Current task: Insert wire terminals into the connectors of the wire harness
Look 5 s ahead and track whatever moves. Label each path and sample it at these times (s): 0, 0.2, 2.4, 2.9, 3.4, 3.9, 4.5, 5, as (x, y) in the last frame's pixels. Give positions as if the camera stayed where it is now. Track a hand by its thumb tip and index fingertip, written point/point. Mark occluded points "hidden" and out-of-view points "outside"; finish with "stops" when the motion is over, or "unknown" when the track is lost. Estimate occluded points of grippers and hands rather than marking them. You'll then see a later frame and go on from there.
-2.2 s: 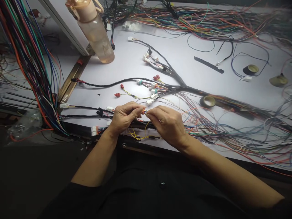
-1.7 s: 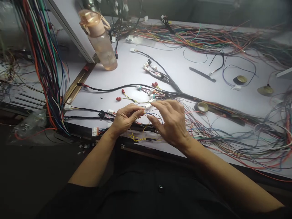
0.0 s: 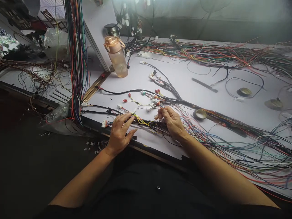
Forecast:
yellow wire bunch: (142, 122) (142, 124) (141, 135) (137, 132) (137, 129) (140, 128) (135, 125) (143, 131)
left hand: (136, 131)/(136, 121) (148, 129)/(147, 125) (151, 137)/(155, 134) (149, 135)/(149, 127) (148, 135)/(147, 128) (149, 133)/(150, 131) (141, 128)/(143, 126) (147, 134)/(154, 131)

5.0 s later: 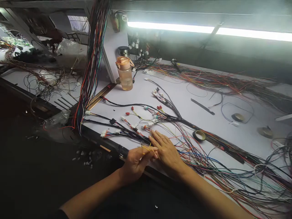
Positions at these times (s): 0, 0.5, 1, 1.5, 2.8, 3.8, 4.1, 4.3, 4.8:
yellow wire bunch: (147, 149) (138, 136) (143, 133) (152, 131) (145, 142) (146, 150) (145, 149) (145, 149) (142, 154)
branched wire harness with connectors: (179, 135) (179, 131) (179, 135) (182, 135) (179, 134) (185, 130) (184, 128) (183, 128) (180, 132)
wire branch with two red connectors: (130, 112) (130, 112) (162, 77) (135, 96) (122, 120) stops
left hand: (150, 153)/(157, 150) (140, 139)/(144, 137) (145, 132)/(147, 130) (155, 125)/(156, 122) (144, 120)/(145, 118) (147, 129)/(151, 125) (143, 128)/(146, 124) (141, 131)/(146, 126) (140, 134)/(145, 129)
right hand: (151, 149)/(149, 138) (146, 118)/(146, 119) (163, 95)/(160, 101) (166, 117)/(163, 113) (168, 108)/(167, 108) (163, 133)/(159, 132) (166, 133)/(162, 134) (167, 123)/(167, 118) (160, 137)/(158, 129)

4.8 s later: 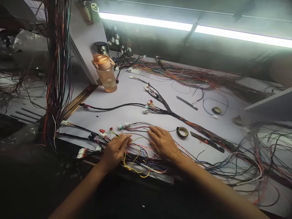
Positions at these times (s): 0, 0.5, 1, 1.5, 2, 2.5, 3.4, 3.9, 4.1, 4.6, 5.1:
yellow wire bunch: (131, 163) (132, 160) (133, 166) (131, 163) (120, 162) (116, 149) (124, 146) (125, 149) (127, 148) (129, 155) (141, 147)
wire branch with two red connectors: (106, 131) (106, 131) (106, 131) (106, 131) (106, 131) (119, 121) (119, 128) (109, 145) (110, 144) (112, 145) (105, 139)
left hand: (128, 141)/(133, 135) (125, 135)/(128, 129) (132, 145)/(139, 137) (129, 143)/(133, 140) (112, 146)/(117, 142) (107, 134)/(113, 132) (118, 129)/(125, 129) (124, 150)/(129, 139) (127, 148)/(131, 144) (130, 150)/(136, 144) (118, 139)/(124, 132)
right hand: (150, 140)/(147, 131) (148, 139)/(145, 133) (157, 142)/(158, 144) (172, 137)/(172, 139) (124, 131)/(123, 129) (124, 124)/(126, 127) (128, 155)/(130, 162) (128, 160)/(130, 165) (128, 157)/(130, 158) (129, 145)/(129, 146) (151, 130)/(150, 135)

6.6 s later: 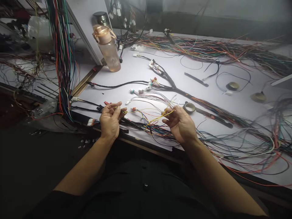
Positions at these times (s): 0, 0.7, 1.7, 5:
yellow wire bunch: (159, 119) (133, 113) (144, 113) (144, 114)
branched wire harness with connectors: (176, 108) (176, 108) (176, 108) (164, 110)
wire branch with two red connectors: (109, 105) (119, 116) (122, 104) (122, 106)
left hand: (123, 107)/(118, 106) (138, 116)/(139, 111) (137, 106)/(138, 106) (137, 108)/(138, 110)
right hand: (177, 104)/(175, 109) (140, 124)/(141, 130) (152, 118)/(155, 125) (158, 77)/(157, 80)

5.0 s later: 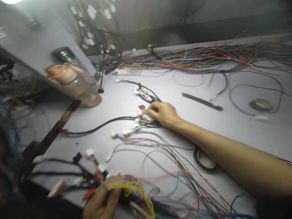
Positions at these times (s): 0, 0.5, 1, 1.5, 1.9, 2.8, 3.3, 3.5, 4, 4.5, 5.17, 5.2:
yellow wire bunch: (135, 190) (133, 201) outside outside outside outside outside outside outside (90, 217) (95, 202) (94, 204)
branched wire harness with connectors: (169, 149) (180, 157) stops
wire branch with two red connectors: (93, 187) (87, 196) outside outside outside (60, 217) outside outside outside (58, 215) (81, 191) (81, 190)
left hand: (121, 180)/(125, 176) (114, 196)/(122, 185) outside outside outside/(97, 218) (92, 215)/(99, 203) outside/(101, 208) outside/(99, 211) outside/(94, 216) outside/(93, 204) (74, 205)/(80, 176) (74, 205)/(80, 177)
right hand: (150, 110)/(150, 112) (132, 180)/(134, 170) outside outside outside outside outside outside outside (94, 217)/(101, 215) outside outside

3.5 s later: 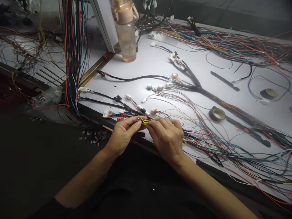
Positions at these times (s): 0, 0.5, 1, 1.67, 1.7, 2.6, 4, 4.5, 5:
yellow wire bunch: (144, 122) (143, 118) (142, 117) (146, 110) (146, 110) (148, 116) (145, 120) stops
wire branch with two red connectors: (121, 118) (121, 115) (118, 113) (127, 109) (127, 108) (134, 105) (137, 117) stops
left hand: (142, 122)/(146, 118) (140, 118)/(146, 116) (137, 117)/(141, 114) (127, 112)/(122, 103) (127, 112)/(122, 103) (134, 108)/(135, 104) (136, 117)/(140, 111) (136, 117)/(139, 116) (136, 114)/(138, 119)
right hand: (147, 125)/(148, 125) (149, 121)/(149, 122) (148, 116)/(148, 119) (156, 112)/(157, 114) (158, 110)/(159, 113) (156, 123)/(156, 125) (149, 125)/(146, 129) stops

